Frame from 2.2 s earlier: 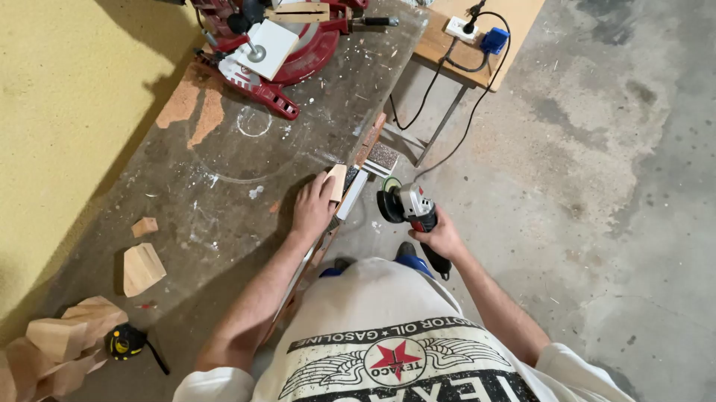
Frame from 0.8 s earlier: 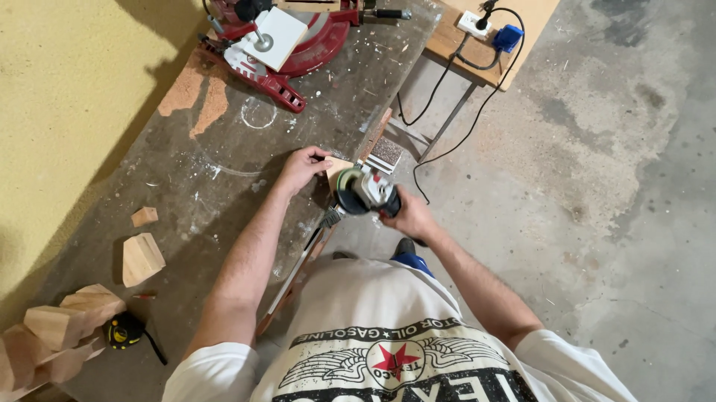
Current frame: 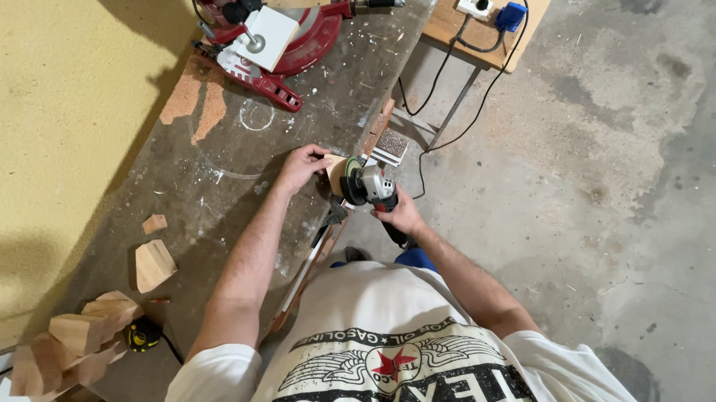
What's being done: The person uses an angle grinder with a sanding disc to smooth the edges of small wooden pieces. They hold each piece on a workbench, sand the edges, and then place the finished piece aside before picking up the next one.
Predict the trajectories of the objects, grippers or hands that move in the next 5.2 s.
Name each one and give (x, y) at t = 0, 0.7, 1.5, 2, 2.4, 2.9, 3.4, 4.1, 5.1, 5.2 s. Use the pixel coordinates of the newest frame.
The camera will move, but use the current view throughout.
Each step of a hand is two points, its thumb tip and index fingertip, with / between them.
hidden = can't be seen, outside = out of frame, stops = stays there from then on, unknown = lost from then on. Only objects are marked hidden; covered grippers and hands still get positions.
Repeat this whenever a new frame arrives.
angle grinder: (376, 188) (373, 204) (415, 207) (389, 191) (297, 224) (251, 244) (264, 234) (385, 212) (368, 193) (366, 200)
tapered wooden block: (335, 171) (339, 168) (338, 168) (218, 226) (139, 262) (132, 274) stops
tapered wooden block: (36, 366) (36, 366) (36, 366) (36, 366) (36, 366) (36, 366) (56, 306) (309, 169) (328, 184) (329, 182)
left hand: (331, 164)/(329, 153) (331, 163)/(328, 152) (354, 176)/(327, 148) (243, 228)/(195, 219) (169, 258)/(114, 268) (126, 286)/(72, 290) (61, 323)/(30, 325) (302, 163)/(298, 162) (321, 182)/(322, 176) (321, 182)/(322, 175)
right hand: (368, 212)/(380, 191) (378, 231)/(389, 203) (412, 237)/(427, 215) (386, 225)/(398, 204) (310, 255)/(312, 227) (270, 277)/(271, 247) (277, 264)/(280, 234) (373, 243)/(394, 220) (369, 222)/(384, 198) (371, 229)/(385, 204)

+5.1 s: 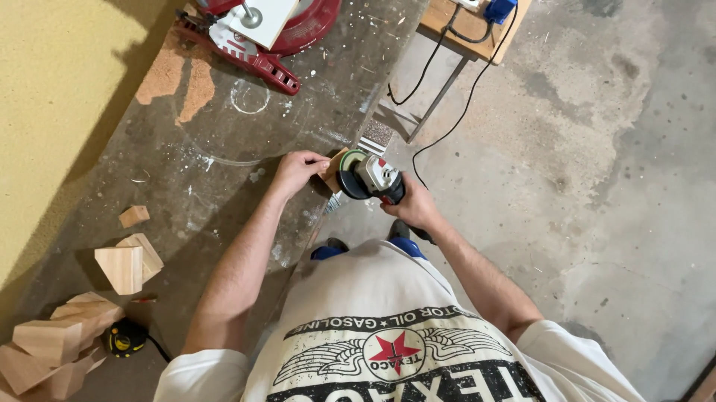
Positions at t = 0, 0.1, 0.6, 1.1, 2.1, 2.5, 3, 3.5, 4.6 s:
angle grinder: (378, 179) (376, 186) (371, 212) (368, 209) (365, 217) (396, 215) (417, 207) (405, 205) (375, 191)
left hand: (328, 167)/(329, 161) (329, 167)/(329, 160) (330, 164)/(329, 158) (330, 167)/(329, 160) (330, 166)/(328, 161) (335, 177)/(342, 168) (329, 154)/(314, 163) (329, 154)/(323, 150) (331, 160)/(331, 152)
right hand: (380, 208)/(394, 184) (381, 215)/(394, 190) (370, 236)/(379, 213) (365, 233)/(376, 211) (377, 242)/(384, 211) (395, 243)/(410, 217) (410, 238)/(428, 214) (402, 234)/(418, 210) (383, 219)/(392, 192)

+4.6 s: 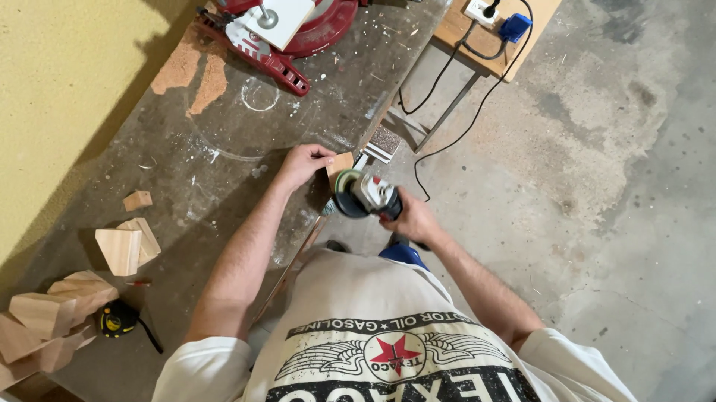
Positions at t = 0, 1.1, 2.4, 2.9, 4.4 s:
angle grinder: (373, 195) (371, 223) (412, 216) (373, 215) (375, 188)
tapered wooden block: (339, 168) (343, 171) (326, 181) (337, 172) (334, 171)
left hand: (333, 161)/(334, 153) (335, 163)/(336, 154) (318, 178)/(313, 173) (326, 170)/(324, 167) (327, 170)/(327, 167)
right hand: (378, 223)/(389, 198) (372, 247)/(381, 222) (408, 245)/(426, 222) (380, 242)/(390, 213) (365, 214)/(379, 192)

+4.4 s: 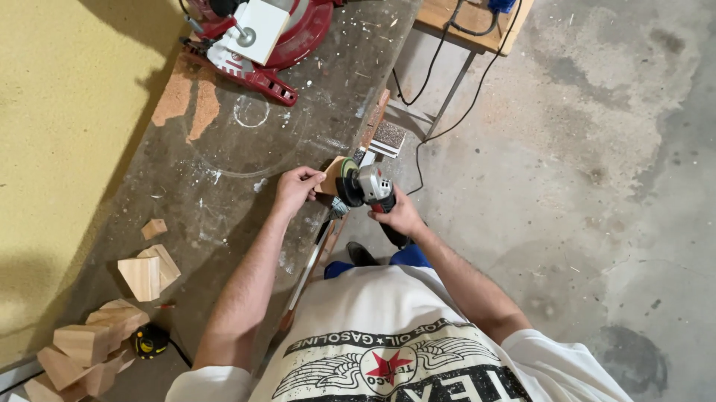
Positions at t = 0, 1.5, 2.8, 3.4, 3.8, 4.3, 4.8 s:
angle grinder: (373, 188) (418, 205) (362, 220) (372, 193) (366, 228) (370, 188) (403, 209)
left hand: (323, 176)/(322, 174) (337, 197)/(329, 178) (327, 163)/(323, 153) (330, 163)/(326, 154) (329, 161)/(325, 153) (328, 162)/(324, 154) (345, 174)/(333, 150)
right hand: (366, 214)/(378, 191) (412, 237)/(430, 213) (372, 246)/(380, 215) (361, 218)/(375, 195) (367, 254)/(379, 228) (376, 218)/(388, 190) (401, 242)/(418, 219)

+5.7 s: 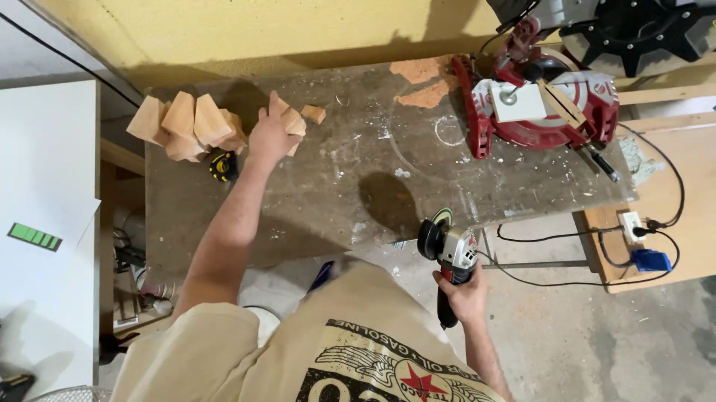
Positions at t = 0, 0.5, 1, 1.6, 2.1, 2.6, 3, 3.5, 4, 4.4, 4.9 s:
angle grinder: (455, 250) (458, 252) (478, 259) (486, 291) (440, 271) (468, 256) (429, 273) (458, 259) (440, 269) (456, 261) (469, 298)
tapered wooden block: (210, 121) (205, 117) (287, 86) (445, 202) (452, 221) (446, 218) (450, 222) (447, 219) (451, 221) stops
left hand: (300, 142)/(273, 94) (227, 109)/(191, 103) (296, 105)/(287, 86) (444, 199)/(448, 192) (453, 216)/(456, 212) (450, 217)/(453, 213) (451, 216)/(454, 212) (451, 218)/(454, 213) (451, 216)/(455, 212) (451, 216)/(455, 212) (428, 239)/(447, 222)
right hand: (432, 275)/(455, 264) (431, 274)/(456, 263) (450, 277)/(477, 272) (459, 303)/(486, 307) (424, 292)/(451, 283) (450, 276)/(474, 273) (413, 293)/(438, 283) (435, 264)/(459, 264) (419, 285)/(447, 280) (443, 283)/(466, 278) (447, 313)/(473, 312)

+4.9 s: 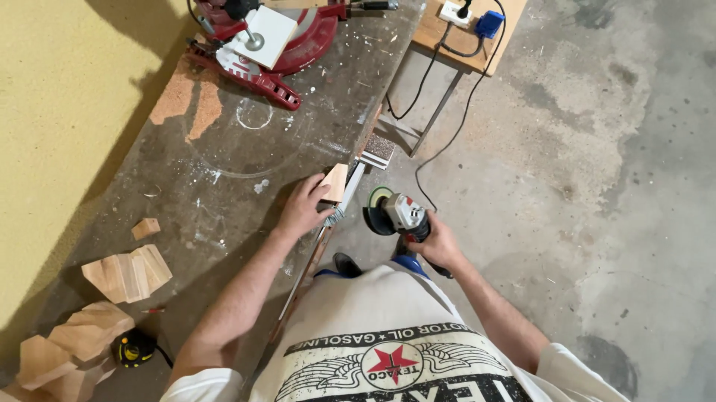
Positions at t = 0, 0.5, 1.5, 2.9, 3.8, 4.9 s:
angle grinder: (403, 214) (402, 213) (364, 199) (396, 224) (365, 218) (366, 213)
tapered wooden block: (335, 182) (333, 180) (335, 171) (315, 167) (340, 180) (339, 180)
left hand: (333, 210)/(328, 186) (326, 176)/(322, 164) (332, 168)/(328, 158) (319, 181)/(309, 191) (329, 182)/(326, 177) (329, 180)/(329, 174)
right hand: (400, 243)/(416, 219) (401, 244)/(416, 219) (373, 228)/(385, 202) (386, 247)/(400, 228) (375, 246)/(384, 217) (359, 235)/(371, 213)

